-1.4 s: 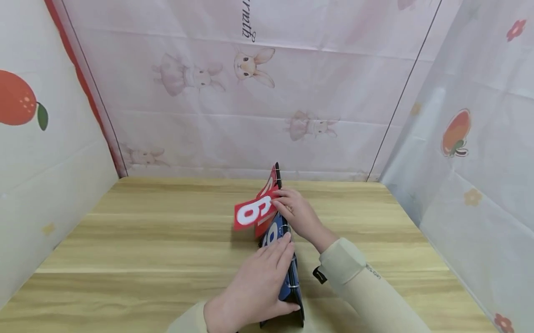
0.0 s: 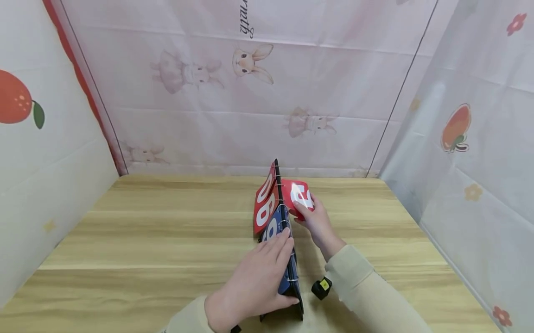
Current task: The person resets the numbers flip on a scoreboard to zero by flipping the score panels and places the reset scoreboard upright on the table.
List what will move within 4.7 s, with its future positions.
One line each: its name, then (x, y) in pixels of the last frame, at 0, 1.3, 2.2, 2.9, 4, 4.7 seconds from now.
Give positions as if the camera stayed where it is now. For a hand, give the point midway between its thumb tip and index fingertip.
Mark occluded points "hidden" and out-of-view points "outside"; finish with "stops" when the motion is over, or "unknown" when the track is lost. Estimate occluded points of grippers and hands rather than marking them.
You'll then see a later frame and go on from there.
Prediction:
right hand: (297, 196) (314, 180) (307, 179) (292, 187) (275, 200) (270, 212)

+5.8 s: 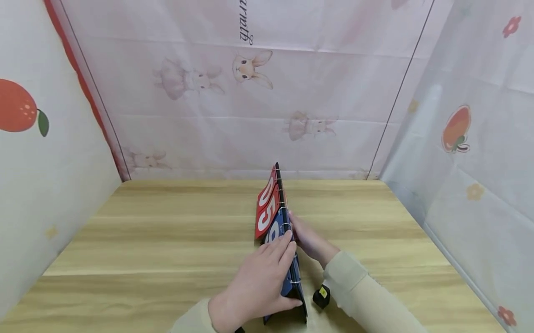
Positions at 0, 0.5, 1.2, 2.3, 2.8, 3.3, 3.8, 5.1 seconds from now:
right hand: (279, 215) (285, 213) (296, 206) (305, 195) (311, 197) (317, 189) (318, 182) (266, 197)

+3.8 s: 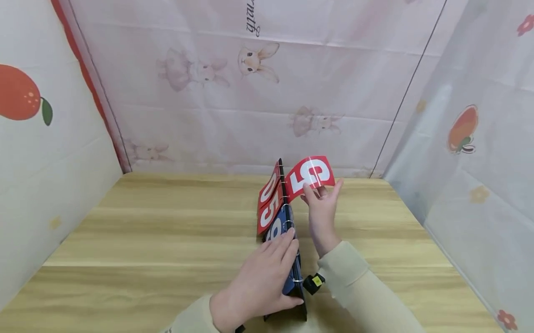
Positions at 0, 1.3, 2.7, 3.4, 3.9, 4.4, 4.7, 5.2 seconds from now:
right hand: (322, 179) (269, 194) (289, 182) (278, 191) (286, 202) (297, 200) (305, 191) (273, 179)

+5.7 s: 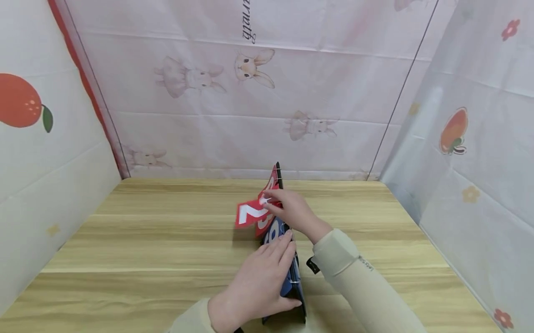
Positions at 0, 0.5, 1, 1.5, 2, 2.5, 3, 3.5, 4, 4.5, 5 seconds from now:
right hand: (261, 198) (288, 203) (283, 207) (298, 186) (271, 188) (281, 192) (290, 202) (279, 184) (268, 188) (283, 202) (291, 234)

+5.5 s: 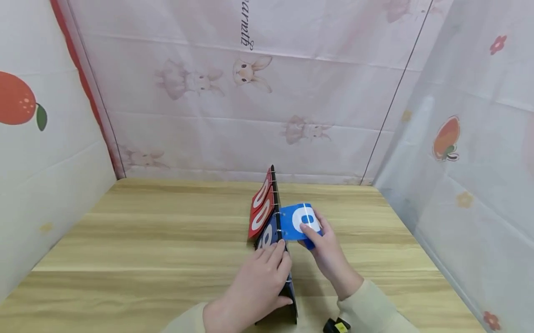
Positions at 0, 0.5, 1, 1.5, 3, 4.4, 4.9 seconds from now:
right hand: (302, 215) (269, 208) (267, 208) (284, 234) (265, 214) (286, 240) (292, 229)

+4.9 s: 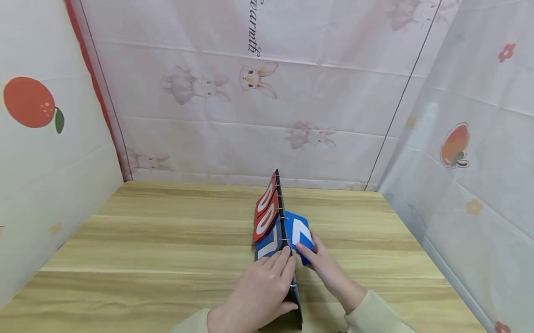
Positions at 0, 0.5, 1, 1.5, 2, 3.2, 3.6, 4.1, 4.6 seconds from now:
right hand: (298, 234) (297, 216) (271, 229) (270, 232) (293, 243) (276, 229) (282, 227) (289, 241) (300, 234)

